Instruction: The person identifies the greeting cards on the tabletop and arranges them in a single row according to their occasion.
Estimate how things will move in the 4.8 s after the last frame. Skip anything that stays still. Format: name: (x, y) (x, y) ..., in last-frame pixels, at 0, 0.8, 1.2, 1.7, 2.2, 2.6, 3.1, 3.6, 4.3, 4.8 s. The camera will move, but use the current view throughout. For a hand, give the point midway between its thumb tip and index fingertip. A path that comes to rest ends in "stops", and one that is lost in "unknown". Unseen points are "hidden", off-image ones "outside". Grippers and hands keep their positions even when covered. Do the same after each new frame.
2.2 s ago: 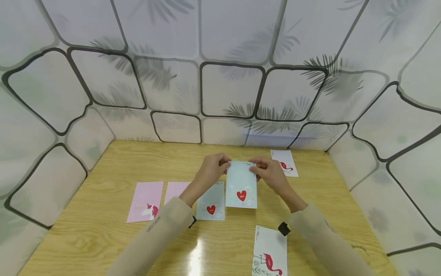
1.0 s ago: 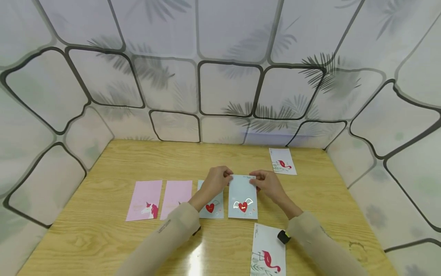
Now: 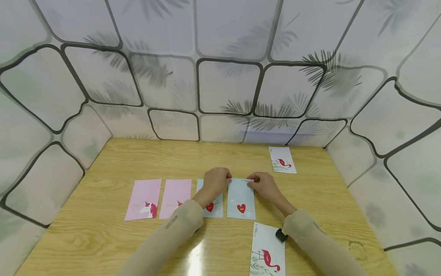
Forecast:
left hand: (231, 179) (229, 181) (229, 181) (230, 180) (236, 182) (244, 192) (253, 212) (252, 219) (252, 225) (253, 226)
right hand: (247, 182) (245, 183) (246, 183) (247, 180) (257, 184) (265, 193) (272, 212) (272, 224) (270, 230) (270, 233)

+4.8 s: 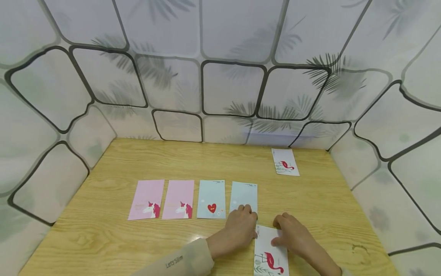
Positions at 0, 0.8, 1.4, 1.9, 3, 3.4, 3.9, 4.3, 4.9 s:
white flamingo card: (271, 252) (271, 251) (277, 232) (281, 207) (282, 200) (281, 201) (278, 205) stops
left hand: (256, 228) (257, 229) (262, 210) (268, 182) (269, 178) (265, 180) (263, 184) (261, 184) (261, 186)
right hand: (272, 235) (273, 237) (284, 214) (294, 186) (293, 179) (289, 181) (287, 185) (285, 186) (284, 187)

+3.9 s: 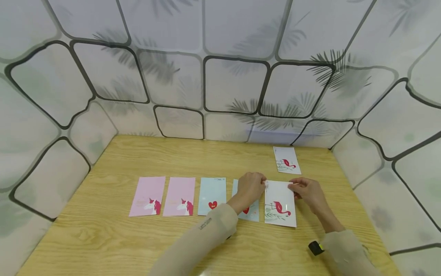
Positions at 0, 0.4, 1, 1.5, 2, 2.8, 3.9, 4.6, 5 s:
left hand: (264, 182) (263, 183) (262, 185) (262, 186) (262, 185) (265, 167) (272, 166) (273, 166) (269, 159)
right hand: (288, 183) (287, 184) (285, 186) (286, 187) (285, 188) (295, 166) (288, 154) (287, 158) (286, 154)

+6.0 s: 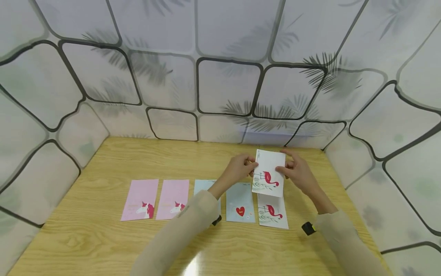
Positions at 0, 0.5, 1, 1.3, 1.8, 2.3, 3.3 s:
white flamingo card: (269, 173) (277, 183) (295, 197) (300, 201) (307, 205) (306, 206) (306, 210)
left hand: (257, 164) (265, 164) (279, 175) (284, 178) (290, 182) (290, 191) (288, 197)
right hand: (277, 159) (286, 167) (300, 177) (306, 178) (312, 184) (313, 186) (310, 191)

